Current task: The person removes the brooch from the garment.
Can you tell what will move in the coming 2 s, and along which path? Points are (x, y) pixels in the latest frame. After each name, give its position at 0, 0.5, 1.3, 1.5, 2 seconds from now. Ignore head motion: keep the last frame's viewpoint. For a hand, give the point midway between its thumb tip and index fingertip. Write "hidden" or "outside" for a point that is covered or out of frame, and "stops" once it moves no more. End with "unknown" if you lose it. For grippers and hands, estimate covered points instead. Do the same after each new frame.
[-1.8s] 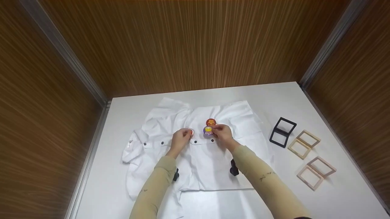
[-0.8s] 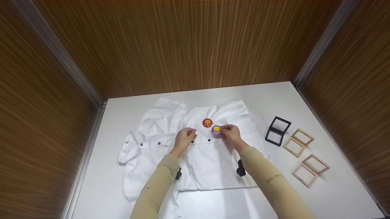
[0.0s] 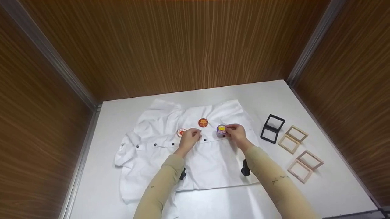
purple and yellow round brooch: (221, 130) (228, 131) (236, 132) (238, 133) (241, 136)
left hand: (204, 130) (209, 131) (215, 132) (216, 133) (218, 133)
right hand: (228, 127) (235, 129) (243, 130) (245, 132) (248, 135)

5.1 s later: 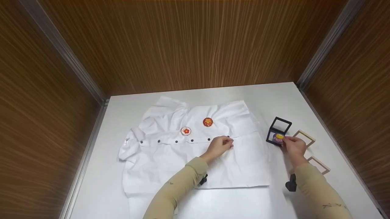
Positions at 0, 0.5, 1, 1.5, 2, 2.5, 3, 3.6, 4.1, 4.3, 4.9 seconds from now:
left hand: (236, 141) (235, 141) (233, 141) (231, 140) (228, 138) (224, 138) (221, 139) (217, 139) (213, 138) (211, 138) (206, 138)
right hand: (285, 137) (284, 135) (285, 135) (286, 135) (287, 136) (287, 135) (282, 131) (265, 129) (259, 128) (255, 127) (246, 128)

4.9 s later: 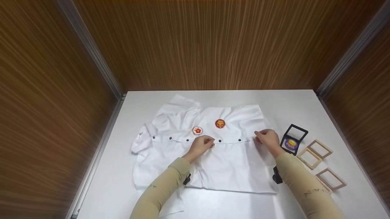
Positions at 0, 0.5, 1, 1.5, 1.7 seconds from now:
left hand: (217, 139) (214, 138) (212, 137) (208, 135) (207, 134)
right hand: (259, 133) (251, 131) (246, 130) (241, 128) (238, 127)

